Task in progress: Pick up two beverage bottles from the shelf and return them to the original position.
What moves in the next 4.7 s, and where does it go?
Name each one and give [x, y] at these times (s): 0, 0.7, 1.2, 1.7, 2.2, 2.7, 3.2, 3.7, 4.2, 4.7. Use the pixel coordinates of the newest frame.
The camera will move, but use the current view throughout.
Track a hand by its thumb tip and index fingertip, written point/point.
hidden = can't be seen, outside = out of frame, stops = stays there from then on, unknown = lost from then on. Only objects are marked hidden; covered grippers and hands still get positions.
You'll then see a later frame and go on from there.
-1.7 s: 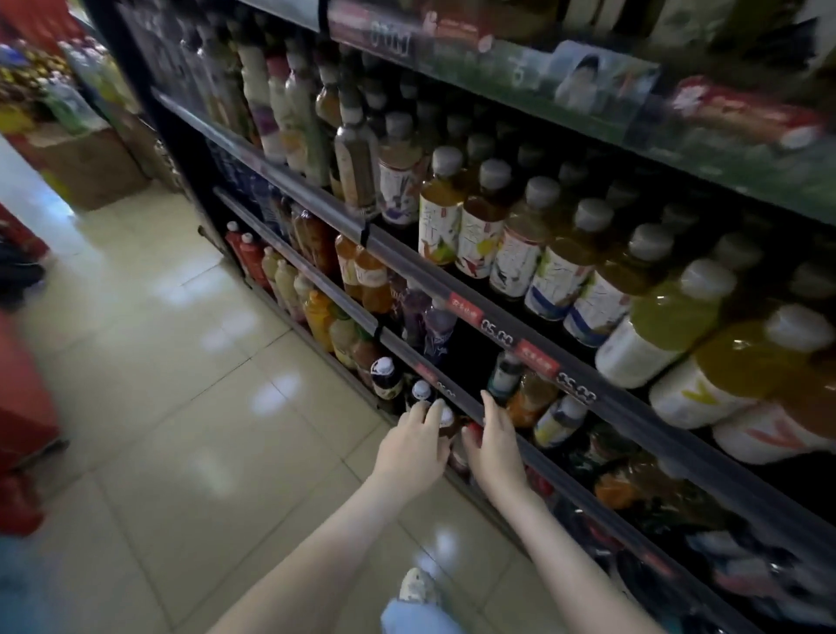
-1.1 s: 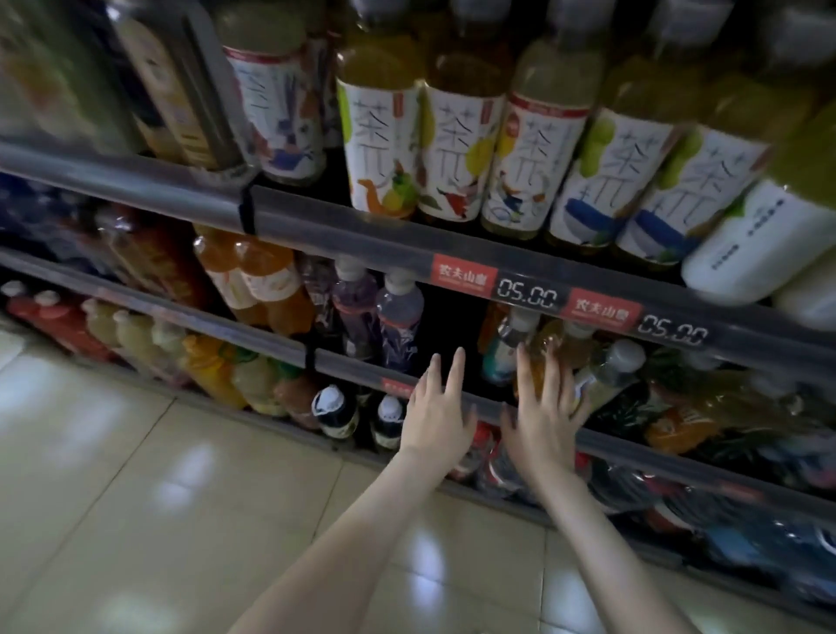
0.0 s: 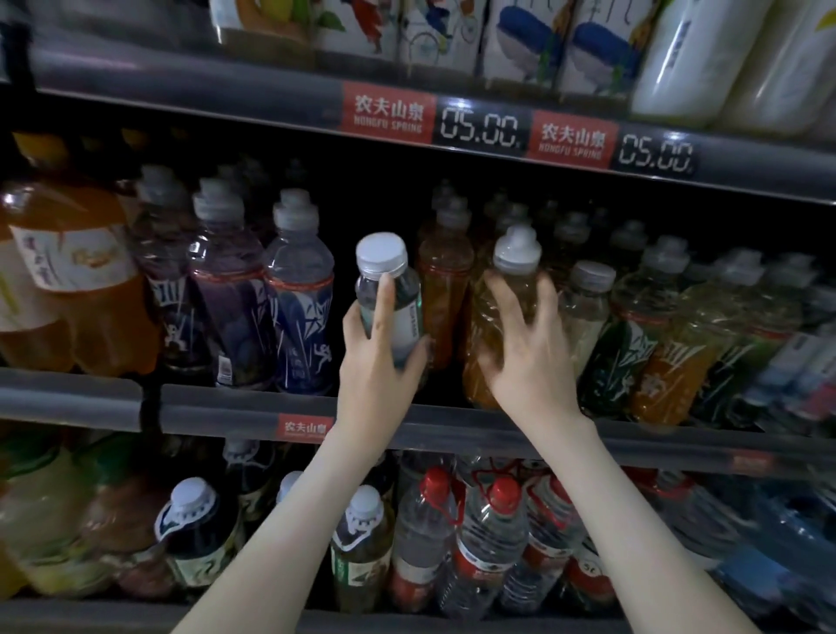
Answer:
small clear bottle with teal and white label: [391, 314] [430, 303] [520, 310] [474, 315] [418, 311] [393, 329] [534, 503] outside outside [730, 460]
orange sports drink bottle: [500, 324] [475, 301] stops
green sports drink bottle: [634, 333] [634, 333] [634, 333] [667, 352] [603, 330] [520, 321] [614, 515] outside outside hidden
left hand: [428, 337]/[384, 270] [474, 343]/[450, 244] [549, 350]/[549, 250] [510, 352]/[487, 260] [459, 342]/[409, 246] [433, 365]/[388, 273] [564, 547]/[549, 456] outside/[620, 625] outside/[650, 599] [764, 494]/[740, 364]
right hand: [486, 347]/[489, 275] [525, 315]/[545, 251] [615, 326]/[646, 256] [642, 351]/[679, 307] [585, 332]/[618, 264] [502, 313]/[531, 256] [588, 500]/[655, 422] outside outside [757, 436]/[835, 385]

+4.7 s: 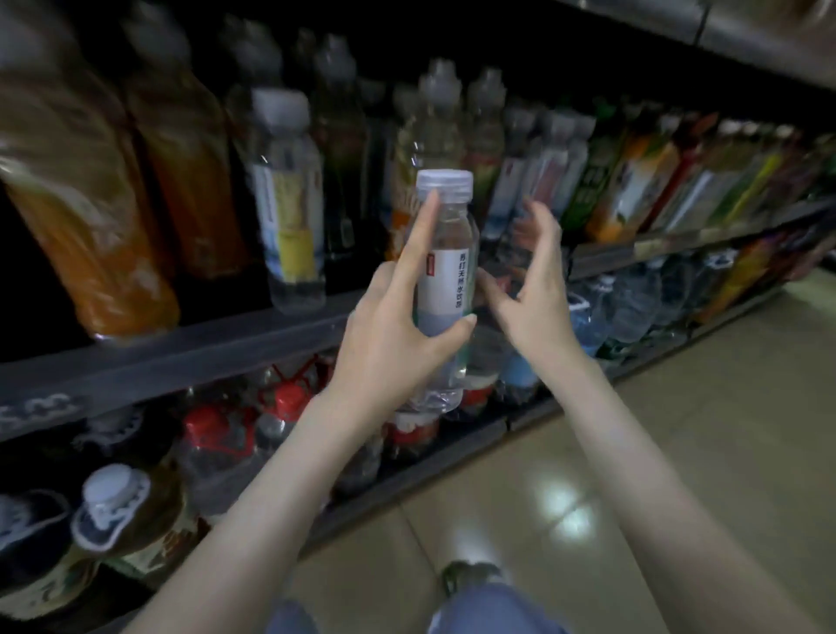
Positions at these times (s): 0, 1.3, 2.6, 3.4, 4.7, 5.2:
small clear bottle with teal and white label: [441, 288] outside [408, 152] [424, 170] [427, 181] [427, 181]
orange sports drink bottle: [422, 157] [267, 165] [194, 203] stops
green sports drink bottle: [481, 150] [481, 150] [481, 150] [502, 183] [357, 180] [353, 184]
small clear bottle with yellow and white label: [287, 203] [287, 203] [287, 203] [287, 203] [293, 187] [417, 187]
left hand: [472, 309]/[423, 179] [110, 240]/outside [452, 200]/[398, 77] [449, 224]/[427, 130] [311, 215]/[239, 111] [432, 201]/[420, 92]
right hand: [476, 261]/[522, 197] [231, 166]/[345, 7] [432, 224]/[463, 144] [472, 181]/[543, 156] [336, 246]/[381, 165] [382, 257]/[389, 221]

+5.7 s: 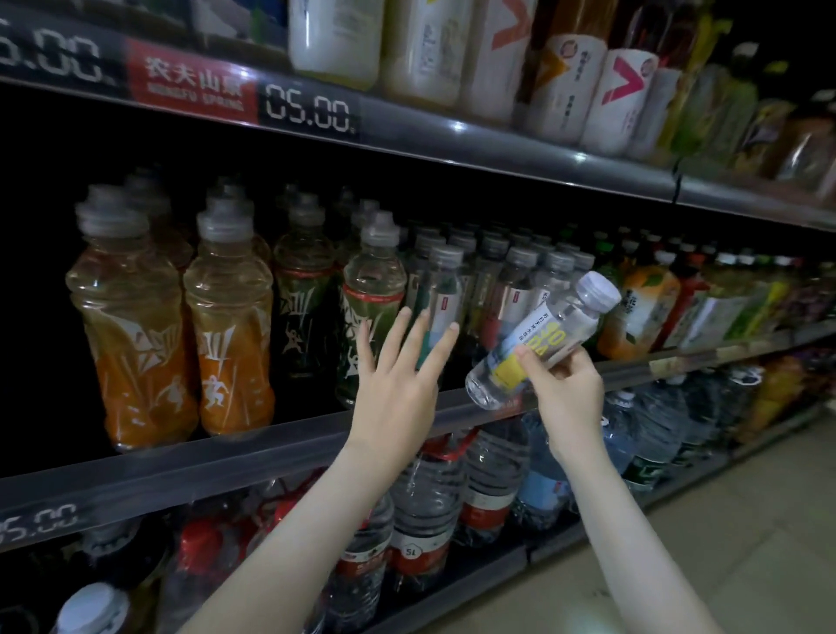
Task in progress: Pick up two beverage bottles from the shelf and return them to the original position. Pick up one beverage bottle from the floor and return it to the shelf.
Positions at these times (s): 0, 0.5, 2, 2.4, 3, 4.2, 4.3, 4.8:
green sports drink bottle: hidden hidden hidden hidden outside [476, 314] [461, 301] [379, 304]
small clear bottle with yellow and white label: [539, 342] [478, 315] stops
left hand: [418, 373]/[442, 324] [440, 376]/[445, 310] [539, 357]/[552, 304] [530, 353]/[548, 309] outside/[485, 628] [483, 343]/[442, 286] [383, 327]/[343, 272] [272, 356]/[103, 292]
right hand: [519, 347]/[533, 342] [465, 324]/[477, 308] [573, 319]/[586, 302] [557, 334]/[594, 295] outside [447, 381]/[465, 329] [424, 357]/[448, 313] [293, 351]/[336, 317]

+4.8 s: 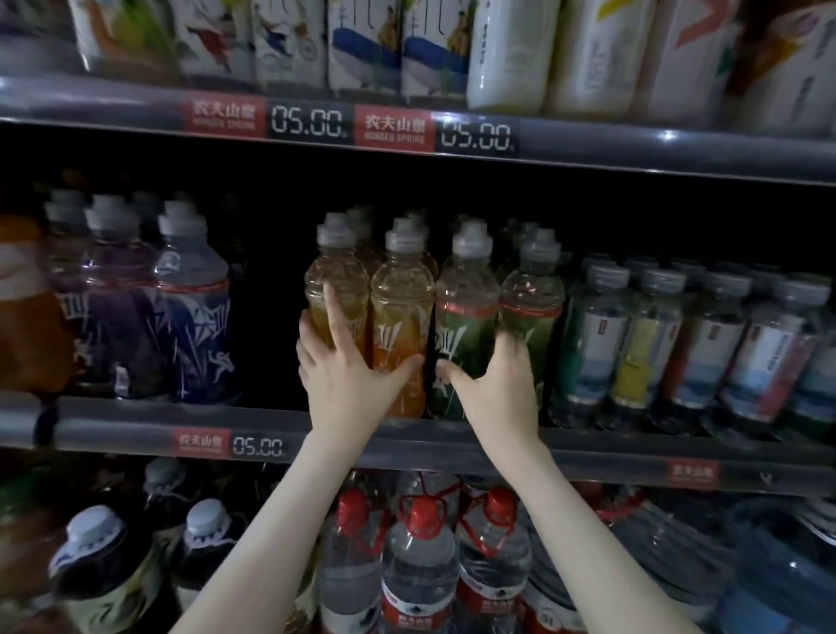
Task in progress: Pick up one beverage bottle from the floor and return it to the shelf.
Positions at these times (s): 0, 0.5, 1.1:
left hand: [425, 354]/[320, 284] [441, 353]/[344, 295] [403, 380]/[360, 321]
right hand: [443, 353]/[486, 330] [491, 355]/[516, 310] [441, 383]/[489, 329]

